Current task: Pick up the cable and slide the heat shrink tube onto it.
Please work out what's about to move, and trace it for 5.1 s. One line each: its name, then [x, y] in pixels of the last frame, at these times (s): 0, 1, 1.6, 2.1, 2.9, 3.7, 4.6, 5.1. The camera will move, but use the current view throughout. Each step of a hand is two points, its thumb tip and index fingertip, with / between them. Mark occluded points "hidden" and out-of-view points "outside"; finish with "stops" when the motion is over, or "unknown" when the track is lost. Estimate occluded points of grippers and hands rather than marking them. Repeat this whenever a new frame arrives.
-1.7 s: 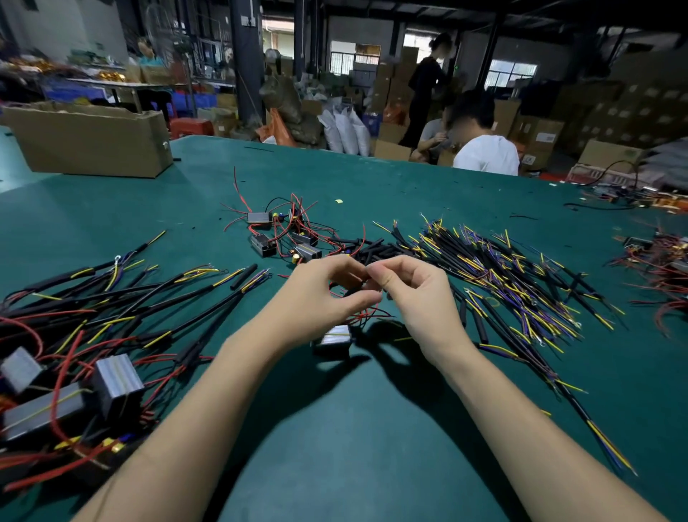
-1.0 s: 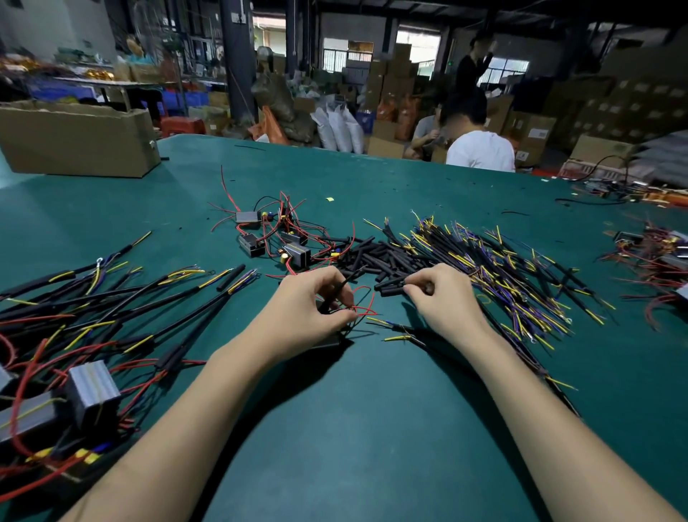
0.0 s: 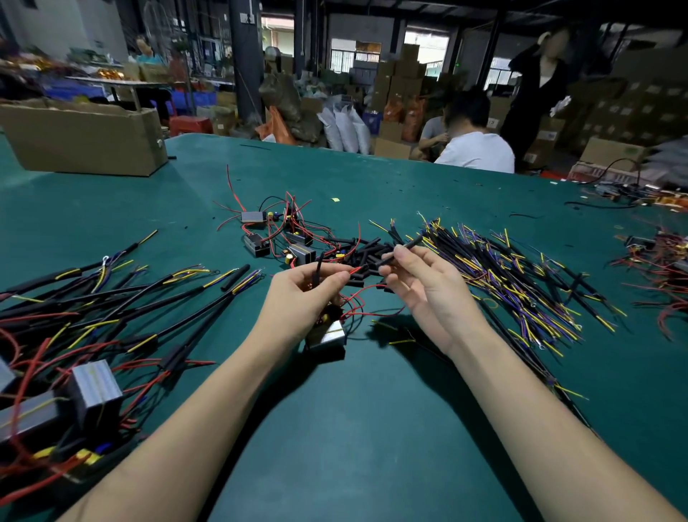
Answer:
black heat shrink tube: [402, 249] [394, 258] [394, 257] [394, 255] [392, 256] [379, 274] [373, 280] [376, 279]
left hand: [349, 274]/[356, 272] [349, 274]/[354, 272] [354, 272]/[357, 271] [353, 270]/[356, 271] [348, 271]/[352, 274] [350, 289]/[347, 292] [344, 306]/[344, 311] [349, 309]/[346, 311]
right hand: [395, 249]/[400, 250] [386, 250]/[396, 257] [388, 247]/[401, 256] [388, 246]/[403, 255] [383, 257]/[395, 256] [372, 279]/[383, 268] [362, 288]/[367, 279] [365, 288]/[367, 282]

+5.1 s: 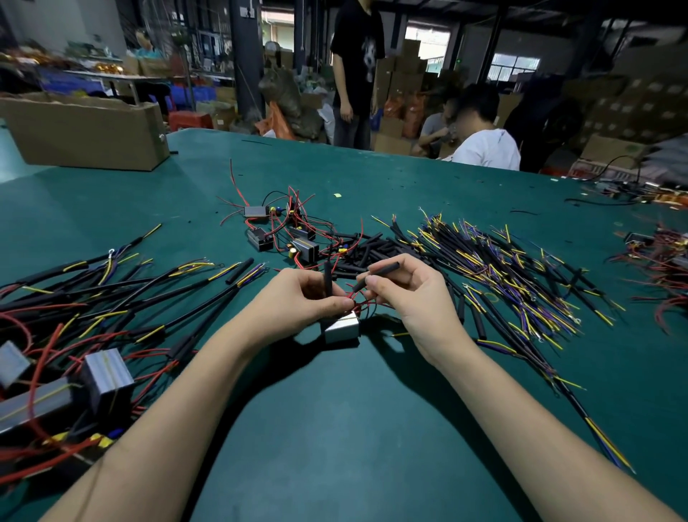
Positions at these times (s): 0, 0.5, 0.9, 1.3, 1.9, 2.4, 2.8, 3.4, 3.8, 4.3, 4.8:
silver module with red and black wires: [341, 328] [346, 328] [349, 325] [343, 331] [349, 333] [347, 334] [347, 334] [349, 337] [349, 335] [356, 337] hidden
black heat shrink tube: [380, 272] [366, 285] [362, 283] [361, 286] [358, 292] [356, 296] [354, 297] [372, 299] hidden hidden hidden
black cable with yellow and purple wires: hidden hidden hidden hidden hidden hidden [454, 221] [457, 279] [450, 289] [432, 310] [432, 309]
left hand: [353, 302]/[350, 304] [351, 299]/[349, 295] [350, 299]/[348, 300] [366, 281]/[366, 283] [366, 276]/[367, 270] [343, 253]/[354, 257] [342, 252]/[354, 259] [373, 274]/[375, 284] [379, 280]/[382, 285] [383, 283]/[388, 294] [386, 286]/[386, 289]
right hand: [368, 281]/[370, 275] [353, 299]/[353, 292] [382, 265]/[376, 270] [375, 267]/[373, 274] [470, 215]/[464, 228] [487, 262]/[500, 257] [462, 249]/[458, 259] [421, 284]/[417, 281] [411, 285]/[399, 305] [392, 298]/[391, 295] [399, 288]/[399, 285]

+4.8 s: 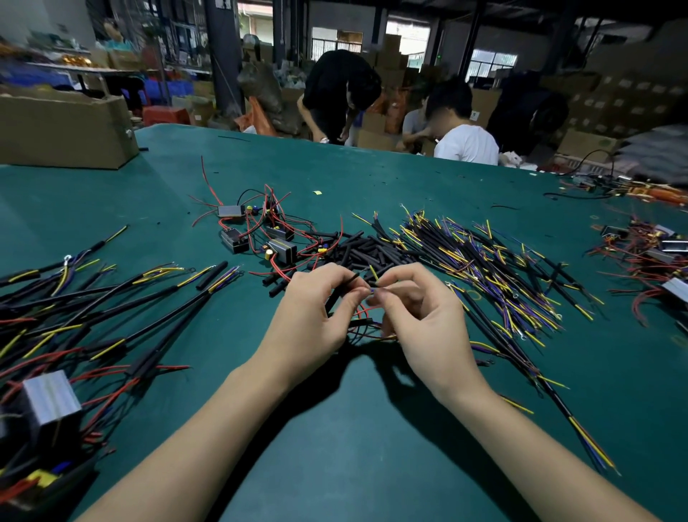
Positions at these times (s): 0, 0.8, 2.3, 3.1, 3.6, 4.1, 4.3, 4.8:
black cable with yellow and purple wires: [413, 312] [413, 307] [408, 292] [412, 299] [414, 302] [407, 318] [404, 324] [402, 322]
left hand: [365, 289]/[365, 292] [365, 295]/[368, 296] [357, 274]/[362, 291] [374, 290]/[365, 306] [363, 298]/[358, 302] [373, 298]/[363, 316] [374, 297]/[359, 313] [356, 294]/[352, 303]
right hand: [378, 290]/[378, 288] [380, 283]/[373, 285] [370, 285]/[364, 284] [380, 289]/[378, 300] [374, 300]/[372, 308] [380, 307]/[380, 315] [378, 301]/[376, 309] [369, 307]/[368, 301]

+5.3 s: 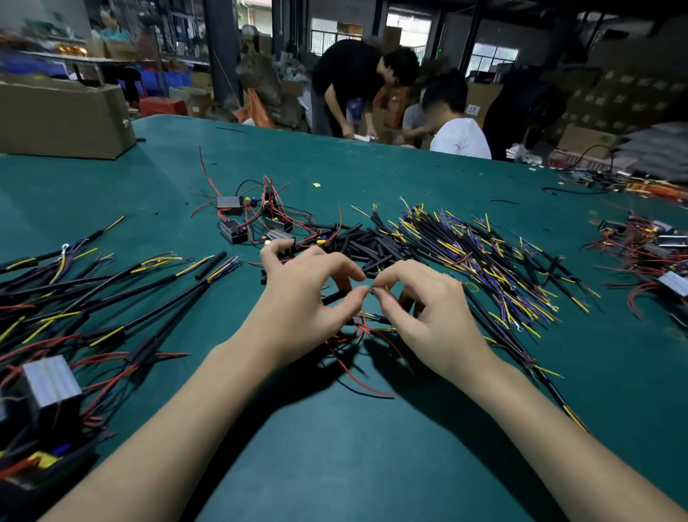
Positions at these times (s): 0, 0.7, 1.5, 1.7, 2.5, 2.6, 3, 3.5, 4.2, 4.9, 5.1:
black cable with yellow and purple wires: [411, 309] [407, 313] hidden hidden [444, 345] [444, 344] [441, 349] [440, 347] [441, 360] stops
left hand: [367, 288]/[364, 285] [372, 290]/[364, 299] [377, 292]/[370, 311] [376, 293]/[364, 319] [372, 327]/[358, 333] [366, 318]/[346, 329] [372, 306]/[363, 314] [359, 292]/[365, 313] [374, 297]/[376, 298] [379, 305]/[372, 313] [377, 310]/[376, 313]
right hand: [378, 288]/[375, 291] [379, 294]/[375, 294] [388, 285]/[384, 299] [384, 288]/[384, 297] [387, 293]/[377, 315] [384, 295]/[383, 318] [383, 301]/[388, 323] [381, 306]/[385, 318] [374, 303]/[374, 310] [383, 303]/[383, 313] [382, 301]/[379, 310]

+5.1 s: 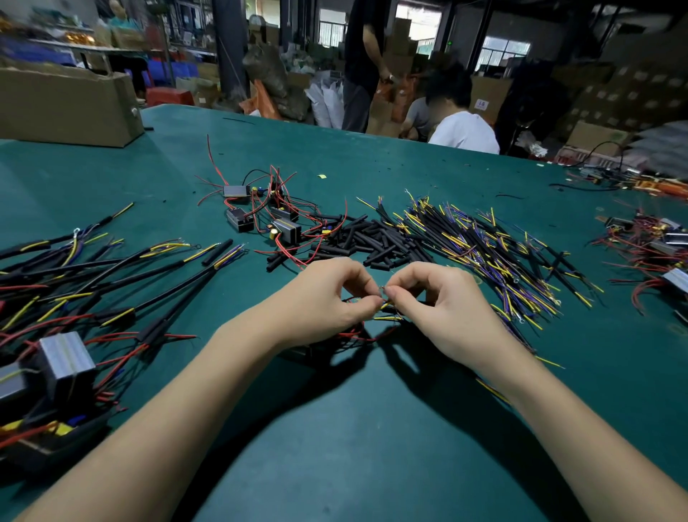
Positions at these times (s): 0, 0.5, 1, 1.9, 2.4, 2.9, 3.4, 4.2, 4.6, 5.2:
silver module with red and black wires: [303, 353] [306, 349] [300, 347] [291, 347] [294, 341] [293, 341] [288, 347] [288, 352] hidden hidden
black cable with yellow and purple wires: [445, 349] [446, 352] [448, 352] [443, 345] [444, 346] [443, 347] [422, 320] [418, 316] [438, 348] [430, 343]
left hand: [381, 298]/[380, 301] [374, 289]/[376, 297] [368, 282]/[370, 281] [361, 288]/[353, 313] [371, 281]/[370, 292] [370, 287]/[374, 290] [364, 291]/[367, 306] [373, 308]/[375, 301] [378, 291]/[372, 298] [376, 292]/[376, 303]
right hand: [386, 290]/[383, 298] [384, 292]/[382, 299] [389, 292]/[389, 299] [384, 302]/[388, 312] [378, 293]/[377, 302] [374, 294]/[374, 301] [377, 297]/[380, 309] [380, 305]/[384, 314] [381, 300]/[388, 309] [377, 297]/[383, 307]

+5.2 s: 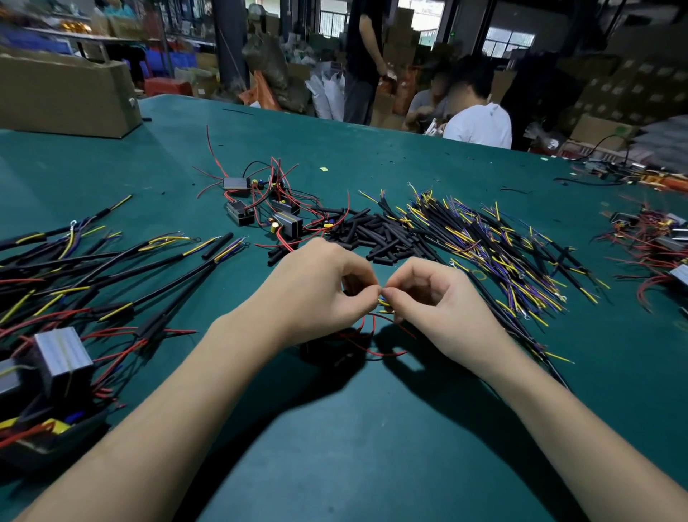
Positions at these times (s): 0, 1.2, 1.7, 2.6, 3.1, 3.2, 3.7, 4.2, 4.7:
black cable with yellow and purple wires: [435, 339] [415, 316] [415, 318] [433, 316] [420, 312] [421, 311] [427, 307] stops
left hand: [381, 288]/[380, 299] [375, 290]/[375, 303] [378, 292]/[372, 312] [386, 284]/[382, 289] [386, 289]/[384, 298] [384, 289]/[374, 302] [384, 288]/[381, 283] [384, 287]/[373, 296] [386, 290]/[380, 296]
right hand: [382, 292]/[387, 302] [394, 289]/[392, 297] [393, 288]/[393, 297] [390, 286]/[387, 294] [397, 298]/[396, 301] [400, 302]/[397, 302] [385, 288]/[386, 298] [391, 290]/[394, 298] [389, 294]/[388, 297]

